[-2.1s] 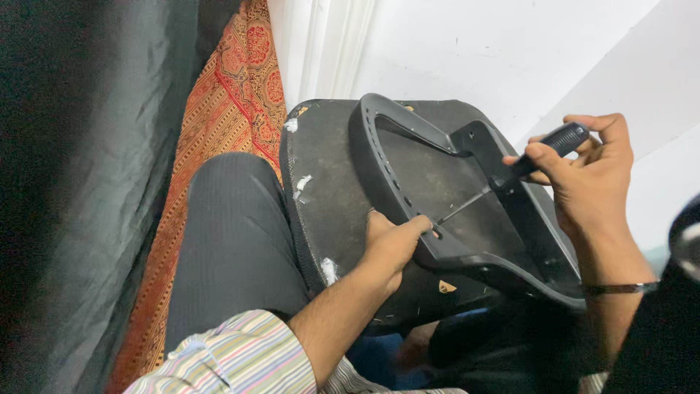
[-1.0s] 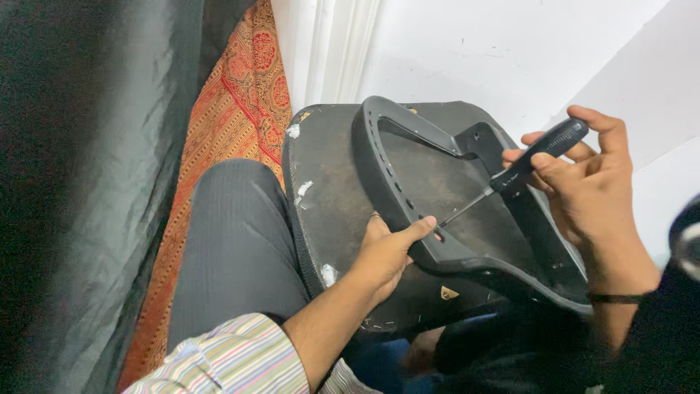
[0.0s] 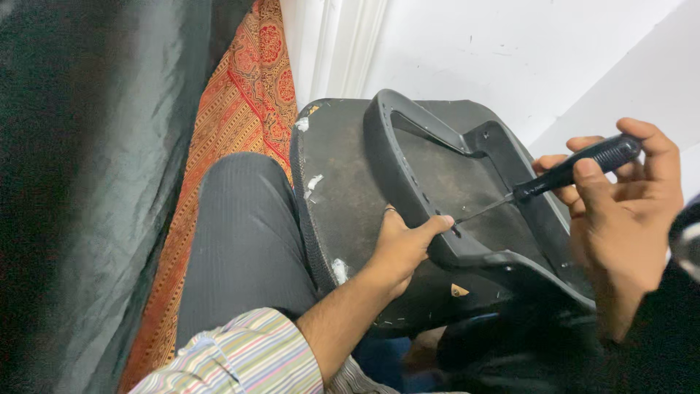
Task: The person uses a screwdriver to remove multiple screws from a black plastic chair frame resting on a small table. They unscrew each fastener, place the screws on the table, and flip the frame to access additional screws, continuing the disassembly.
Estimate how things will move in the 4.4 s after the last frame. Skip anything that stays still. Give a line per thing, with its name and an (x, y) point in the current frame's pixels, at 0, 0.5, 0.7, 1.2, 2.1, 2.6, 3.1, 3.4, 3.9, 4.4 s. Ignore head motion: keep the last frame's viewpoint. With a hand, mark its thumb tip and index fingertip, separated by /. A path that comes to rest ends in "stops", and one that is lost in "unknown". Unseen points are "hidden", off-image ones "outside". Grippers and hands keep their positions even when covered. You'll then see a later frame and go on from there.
black-handled screwdriver: (552, 180) (622, 190) (548, 251) (509, 262) (540, 197) (474, 196) (485, 208) (481, 217) (482, 216) (487, 218)
black plastic armrest frame: (479, 206) (482, 209) (462, 196) (449, 186) stops
left hand: (447, 219)/(423, 205) (444, 220)/(423, 205) (410, 194)/(405, 187) (443, 215)/(424, 197) (457, 218)/(430, 224) (451, 212)/(431, 218) (451, 211)/(426, 222) (452, 212)/(429, 222) stops
right hand: (583, 163)/(621, 124) (557, 227)/(570, 228) (517, 251)/(524, 257) (481, 300)/(484, 270) (510, 206)/(507, 200) (465, 206)/(470, 196) (472, 228)/(469, 226) (472, 241)/(468, 240) (473, 241)/(470, 243) (467, 236)/(473, 233)

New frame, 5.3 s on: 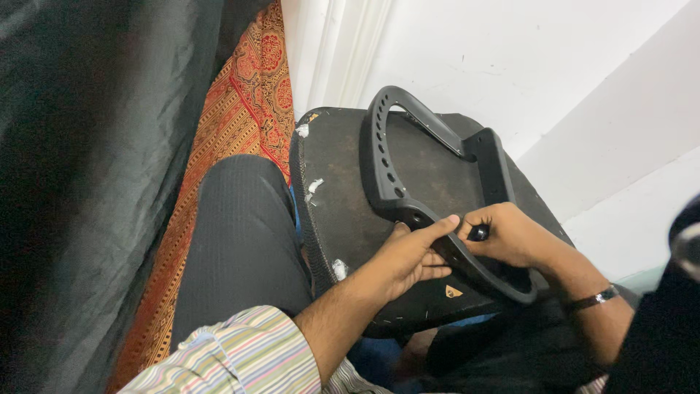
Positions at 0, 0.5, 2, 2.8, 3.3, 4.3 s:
black-handled screwdriver: (479, 232) (479, 228) (520, 227) (533, 192) (530, 192) (525, 186)
left hand: (450, 219)/(429, 225) (451, 219)/(426, 227) (448, 220)/(425, 227) (450, 222)/(421, 231) (450, 223)/(428, 230) (459, 242)/(434, 234)
right hand: (455, 247)/(462, 245) (462, 248)/(463, 245) (494, 211)/(471, 187) (546, 174)/(567, 141) (543, 175)/(565, 139) (533, 183)/(564, 135)

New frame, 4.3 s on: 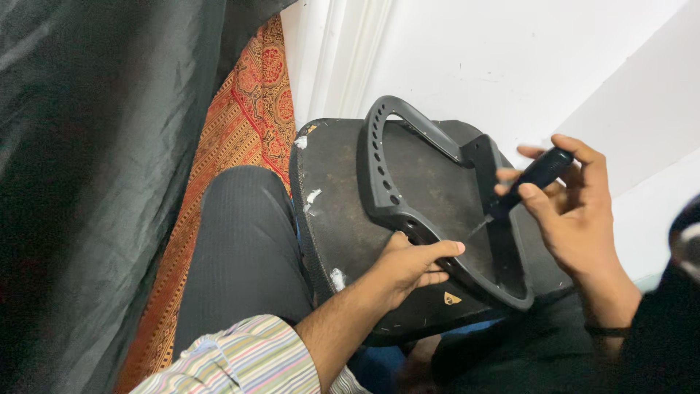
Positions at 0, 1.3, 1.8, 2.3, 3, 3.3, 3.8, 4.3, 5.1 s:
black-handled screwdriver: (520, 190) (517, 196) (516, 198) (520, 195) (515, 188) (510, 181) (497, 181) (510, 185) (486, 197)
right hand: (527, 188)/(555, 140) (522, 176)/(542, 133) (521, 186)/(536, 152) (525, 187)/(542, 141) (518, 181)/(534, 141) (511, 183)/(509, 136) (483, 175)/(504, 147) (508, 190)/(515, 146) (473, 200)/(494, 152)

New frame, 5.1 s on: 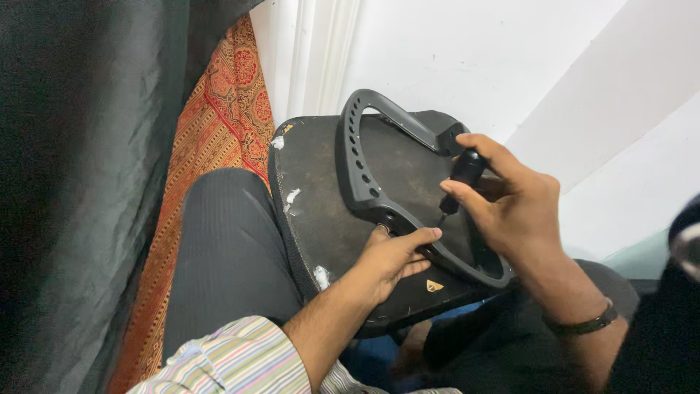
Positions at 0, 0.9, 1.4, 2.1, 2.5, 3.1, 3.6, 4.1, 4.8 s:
black-handled screwdriver: (459, 186) (453, 178) (579, 167) (507, 244) (528, 167) (525, 135) (439, 242) (447, 248) (435, 267)
black plastic armrest frame: (422, 190) (430, 212) (475, 200) (479, 304) (440, 260) (468, 206) (407, 285) (399, 277) (383, 286)
worn black swivel chair: (408, 214) (408, 214) (408, 214) (408, 214) (408, 214) (408, 214) (408, 214) (406, 191) (411, 201)
left hand: (435, 233)/(415, 227) (457, 275)/(439, 264) (463, 318)/(455, 299) (278, 202)/(285, 216) (384, 201)/(388, 231) (579, 379)/(534, 261) (288, 162)/(280, 175) (311, 211)/(288, 219) (304, 217)/(292, 219)
right hand: (448, 190)/(464, 142) (426, 175)/(443, 198) (540, 183)/(533, 156) (483, 277)/(478, 241) (509, 198)/(513, 164) (493, 174)/(507, 109) (427, 274)/(396, 235) (420, 273)/(410, 235) (406, 289)/(397, 246)

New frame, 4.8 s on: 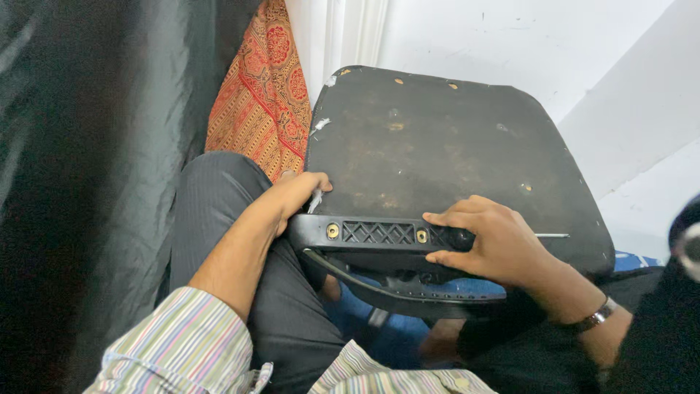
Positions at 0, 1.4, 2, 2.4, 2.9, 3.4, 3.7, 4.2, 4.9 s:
black-handled screwdriver: (468, 238) (509, 233) (532, 247) (596, 355) outside (542, 258) (513, 264) (516, 249) (458, 278)
black plastic armrest frame: (410, 257) (416, 267) (417, 267) (427, 338) outside (411, 283) (401, 295) (412, 290) (434, 296)
worn black swivel chair: (443, 164) (441, 158) (439, 159) (465, 164) (544, 193) (435, 151) (416, 178) (422, 167) (426, 162)
left hand: (327, 185)/(317, 188) (342, 211)/(323, 189) (332, 202)/(310, 193) (307, 238)/(285, 183) (314, 262)/(290, 181) (304, 197)/(288, 189) (299, 216)/(283, 208) (303, 208)/(283, 205) (329, 221)/(281, 214)
right hand: (434, 260)/(426, 215) (475, 258)/(480, 224) (518, 298)/(487, 220) outside/(520, 288) outside/(578, 362) (510, 307)/(496, 225) (489, 302)/(481, 233) (473, 277)/(493, 231) (372, 313)/(384, 254)

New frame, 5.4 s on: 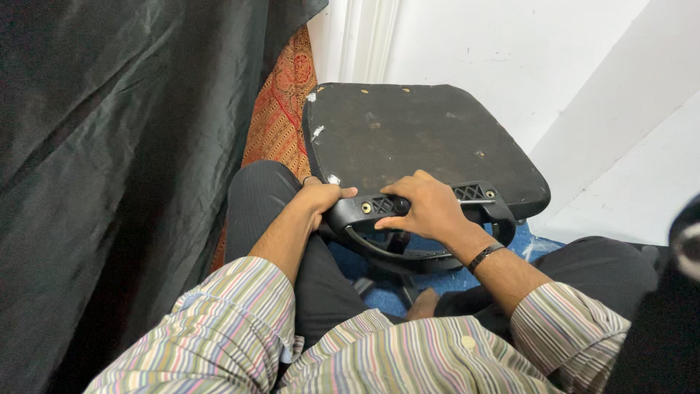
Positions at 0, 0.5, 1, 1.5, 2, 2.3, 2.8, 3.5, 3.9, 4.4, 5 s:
black-handled screwdriver: (433, 204) (437, 205) (432, 197) (468, 194) (499, 192) (502, 186) (497, 196) (495, 205) (495, 204) (494, 204) (560, 168)
black plastic armrest frame: (420, 228) (422, 229) (421, 230) (420, 234) (418, 224) (416, 211) (409, 208) (405, 212) (404, 209) (406, 206) (418, 195)
worn black swivel chair: (418, 142) (416, 140) (418, 141) (419, 142) (422, 135) (428, 119) (424, 113) (421, 120) stops
left hand: (356, 188)/(318, 185) (354, 186)/(318, 185) (357, 181)/(323, 186) (365, 192)/(338, 198) (358, 177)/(326, 173) (354, 169)/(327, 165) (342, 174)/(325, 172) (341, 201)/(310, 175) (341, 196)/(305, 170) (362, 221)/(323, 153) (535, 204)/(519, 168)
right hand: (378, 228)/(386, 192) (392, 239)/(390, 201) (381, 227)/(384, 190) (390, 219)/(389, 186) (478, 218)/(475, 181) (475, 212)/(474, 170) (464, 214)/(473, 174) (466, 229)/(470, 180) (463, 224)/(474, 180) (462, 225)/(472, 178) (630, 123)/(574, 149)

